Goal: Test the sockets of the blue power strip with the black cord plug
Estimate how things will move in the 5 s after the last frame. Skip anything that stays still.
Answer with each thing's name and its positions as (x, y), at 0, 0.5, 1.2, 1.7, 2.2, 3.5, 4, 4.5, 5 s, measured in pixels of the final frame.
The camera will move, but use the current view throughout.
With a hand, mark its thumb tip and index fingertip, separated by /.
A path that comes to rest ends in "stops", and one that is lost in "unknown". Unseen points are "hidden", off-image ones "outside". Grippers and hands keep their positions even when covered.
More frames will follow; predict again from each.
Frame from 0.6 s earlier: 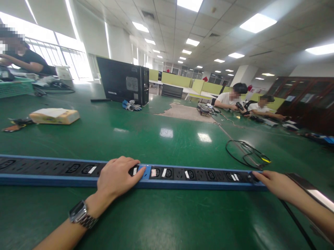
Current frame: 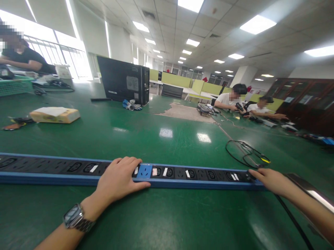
black power cord with plug: (251, 177) (251, 177) (253, 172) (260, 175) hidden (250, 169) (225, 175) stops
right hand: (249, 170)/(255, 180) (250, 172)/(257, 183) (253, 169)/(260, 180) (259, 173)/(266, 184) unknown

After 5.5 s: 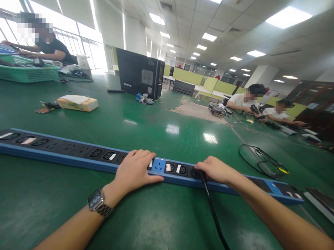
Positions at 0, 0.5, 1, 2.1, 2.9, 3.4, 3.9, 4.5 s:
black power cord with plug: (196, 173) (191, 172) (193, 171) (148, 104) (158, 165) (158, 164) (159, 163) (113, 146)
left hand: (163, 179)/(156, 158) (163, 179)/(156, 158) (196, 191)/(188, 199) (148, 116)/(156, 121) (162, 169)/(159, 183) (160, 167)/(159, 181) (164, 168)/(160, 176) (110, 148)/(109, 160)
right hand: (195, 166)/(207, 176) (191, 168)/(201, 177) (192, 163)/(201, 181) (200, 166)/(197, 168) (200, 167)/(198, 168) (200, 166)/(197, 168) (190, 171)/(191, 164) (192, 171)/(193, 165)

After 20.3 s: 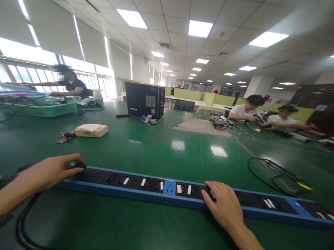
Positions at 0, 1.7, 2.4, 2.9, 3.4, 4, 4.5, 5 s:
black power cord with plug: (79, 167) hidden (72, 164) (72, 170) (74, 169) (74, 169) (69, 139) (151, 156)

